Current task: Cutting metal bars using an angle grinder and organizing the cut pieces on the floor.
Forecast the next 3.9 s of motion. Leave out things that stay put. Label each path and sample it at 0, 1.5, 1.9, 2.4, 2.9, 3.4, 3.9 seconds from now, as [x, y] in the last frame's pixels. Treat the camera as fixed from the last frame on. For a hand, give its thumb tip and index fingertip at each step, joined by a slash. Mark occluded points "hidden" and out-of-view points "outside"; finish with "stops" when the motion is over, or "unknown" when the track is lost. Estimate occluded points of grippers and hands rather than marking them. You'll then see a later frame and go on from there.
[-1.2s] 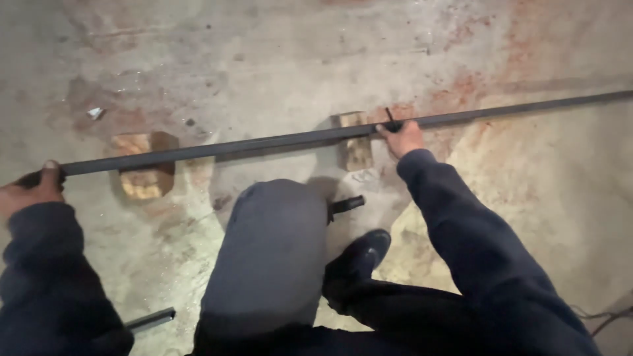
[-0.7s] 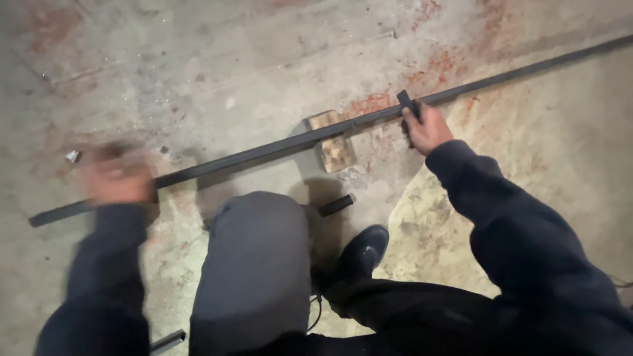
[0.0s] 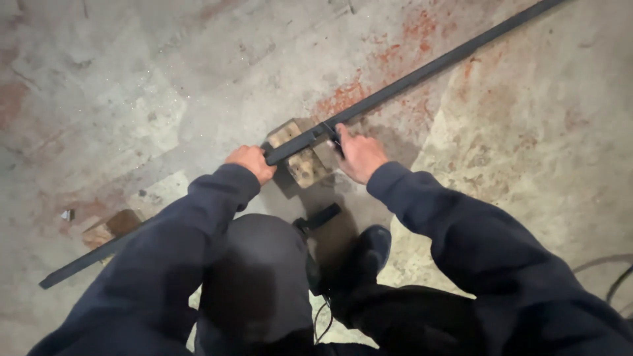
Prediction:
shorter dark square metal bar: [183, 203] [180, 201] [180, 200] [172, 198] [177, 201] [166, 212] [170, 187]
small metal try square: [334, 140] [323, 128] [321, 139] [360, 162] [313, 135] [380, 200] [416, 203]
left hand: [272, 165]/[263, 163] [272, 163]/[264, 163] [272, 165]/[265, 163] [269, 166]/[260, 162] [269, 164]/[262, 162] [270, 169]/[261, 165] [194, 185]/[191, 166]
right hand: [335, 149]/[340, 126] [322, 140]/[320, 119] [321, 149]/[330, 148] [353, 180]/[357, 180] [312, 146]/[320, 150] [374, 205]/[379, 203] [414, 206]/[433, 198]

